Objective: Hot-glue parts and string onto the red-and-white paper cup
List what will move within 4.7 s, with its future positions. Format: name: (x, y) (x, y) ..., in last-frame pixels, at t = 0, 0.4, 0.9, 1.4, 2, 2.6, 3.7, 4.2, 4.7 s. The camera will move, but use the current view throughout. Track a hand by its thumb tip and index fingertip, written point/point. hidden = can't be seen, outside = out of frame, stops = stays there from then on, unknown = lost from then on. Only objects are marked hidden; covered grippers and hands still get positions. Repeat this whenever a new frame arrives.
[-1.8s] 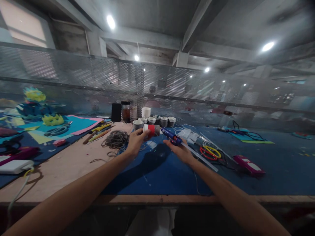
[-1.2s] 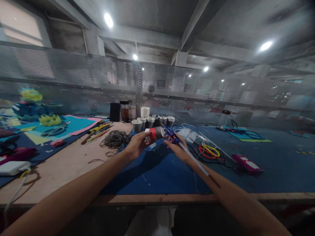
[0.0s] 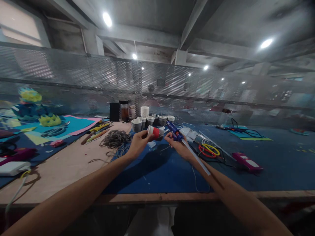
red-and-white paper cup: (155, 133) (158, 137) (160, 138) (160, 137) (158, 136) (154, 134) (151, 128) stops
blue hot glue gun: (175, 131) (177, 130) (178, 129) (178, 130) (179, 129) (183, 127) (168, 135) stops
length of grey string: (165, 136) (167, 135) (168, 135) (168, 135) (167, 133) (168, 135) (158, 148) stops
left hand: (156, 135)/(155, 136) (158, 139)/(157, 141) (160, 142)/(160, 143) (159, 141)/(157, 143) (158, 137)/(157, 139) (152, 131)/(152, 134) (150, 129)/(150, 130) stops
right hand: (165, 136)/(168, 138) (167, 133)/(170, 138) (169, 133)/(172, 136) (170, 133)/(172, 134) (172, 131)/(171, 134) (175, 128)/(173, 129) (163, 139)/(165, 143) stops

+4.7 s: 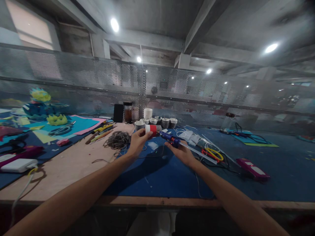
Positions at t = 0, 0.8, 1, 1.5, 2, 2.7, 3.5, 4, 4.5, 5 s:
red-and-white paper cup: (153, 130) (152, 132) (156, 135) (159, 138) (163, 143) (163, 142) (159, 136) (155, 131) stops
blue hot glue gun: (171, 139) (173, 137) (178, 133) (180, 132) (180, 132) (180, 132) (179, 132) (172, 138) stops
length of grey string: (161, 150) (160, 150) (166, 141) (169, 140) (171, 140) (171, 140) (169, 139) (157, 149) stops
left hand: (154, 131)/(153, 131) (152, 131)/(151, 131) (155, 134)/(153, 135) (159, 137)/(157, 138) (164, 144)/(162, 144) (163, 144)/(162, 143) (158, 137)/(157, 138) (154, 133)/(153, 132) stops
right hand: (166, 143)/(168, 147) (168, 141)/(169, 146) (169, 139)/(170, 138) (170, 137)/(171, 138) (171, 137)/(171, 138) (172, 137)/(173, 137) (172, 136)/(171, 138) (167, 141)/(170, 146) (166, 143)/(169, 147) (166, 144)/(169, 149)

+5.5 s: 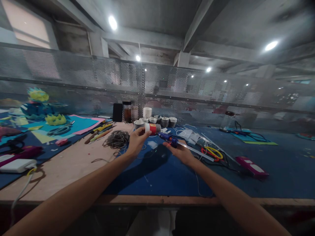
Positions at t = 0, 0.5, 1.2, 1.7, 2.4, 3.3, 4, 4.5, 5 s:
red-and-white paper cup: (153, 129) (158, 134) (162, 139) (164, 140) (160, 137) (154, 128) stops
blue hot glue gun: (169, 139) (178, 133) (180, 131) (181, 130) (180, 130) (172, 136) (172, 137) stops
length of grey string: (155, 148) (167, 140) (170, 137) (172, 137) (171, 135) (156, 145) stops
left hand: (153, 131)/(152, 129) (157, 135)/(155, 134) (163, 142)/(162, 141) (163, 143)/(163, 142) (160, 140)/(158, 139) (154, 132)/(154, 131) (153, 132)/(154, 130) stops
right hand: (164, 144)/(170, 149) (168, 138)/(169, 136) (171, 135)/(173, 138) (173, 135)/(174, 136) (173, 133)/(174, 135) (166, 141)/(170, 147) (166, 141)/(170, 147) (165, 143)/(170, 149) (165, 143)/(171, 150)

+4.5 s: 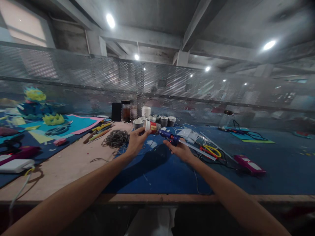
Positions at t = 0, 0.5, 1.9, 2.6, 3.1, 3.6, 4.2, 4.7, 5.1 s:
red-and-white paper cup: (152, 127) (152, 127) (160, 136) (161, 138) (162, 138) (161, 137) (158, 135) (152, 129) (151, 125)
blue hot glue gun: (170, 137) (170, 138) (177, 131) (178, 130) (178, 130) (178, 130) (179, 130) stops
length of grey string: (154, 144) (154, 144) (168, 137) (169, 136) (169, 136) (169, 136) (168, 136) (165, 139) (164, 140)
left hand: (152, 130)/(152, 130) (151, 130)/(152, 130) (160, 138)/(159, 139) (162, 141)/(162, 141) (161, 141)/(162, 142) (160, 140)/(161, 141) (158, 137)/(157, 135) (153, 131)/(154, 131) (152, 129)/(153, 127)
right hand: (164, 142)/(169, 148) (164, 142)/(170, 149) (169, 135)/(170, 136) (170, 134)/(170, 136) (171, 134)/(171, 136) (171, 134)/(171, 137) (170, 133)/(170, 133) stops

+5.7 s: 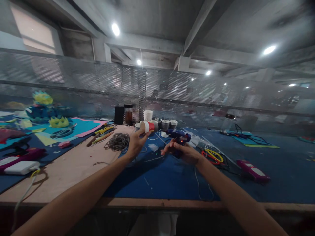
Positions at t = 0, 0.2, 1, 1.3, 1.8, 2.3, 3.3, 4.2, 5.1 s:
red-and-white paper cup: (148, 128) (142, 127) (143, 127) (143, 127) (155, 133) stops
blue hot glue gun: (181, 137) (188, 132) (208, 120) (195, 124) (175, 138) (172, 142) (172, 143) (171, 144) (173, 140)
length of grey string: (166, 151) (164, 153) (181, 158) (182, 157) (171, 162) (167, 161) stops
left hand: (151, 133)/(151, 133) (145, 132)/(144, 133) unknown
right hand: (176, 144)/(171, 147) (184, 137)/(180, 139) (202, 123)/(196, 125) (187, 126)/(188, 125) (168, 143)/(171, 147) (166, 145)/(171, 150) (166, 146)/(172, 151) (165, 147)/(172, 153) (166, 145)/(166, 146)

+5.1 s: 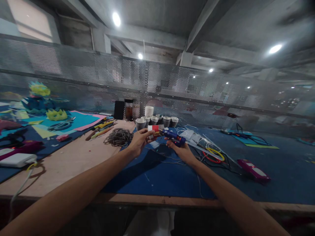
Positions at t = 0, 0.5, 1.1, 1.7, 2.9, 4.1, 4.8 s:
red-and-white paper cup: (156, 130) (156, 131) (162, 135) (165, 140) (157, 132) (157, 129) (157, 129)
blue hot glue gun: (175, 138) (176, 137) (183, 132) (183, 130) (182, 132) (175, 137) (175, 138)
length of grey string: (167, 157) (167, 154) (173, 155) (177, 155) (173, 155) (168, 154) (168, 154)
left hand: (156, 131)/(154, 131) (157, 132)/(155, 132) (162, 138)/(161, 137) (166, 144)/(165, 143) (157, 131)/(156, 132) stops
right hand: (168, 142)/(167, 143) (170, 141)/(168, 147) (173, 136)/(171, 135) (175, 133)/(174, 133) (175, 135)/(176, 134) (169, 141)/(171, 145) (168, 141)/(172, 147)

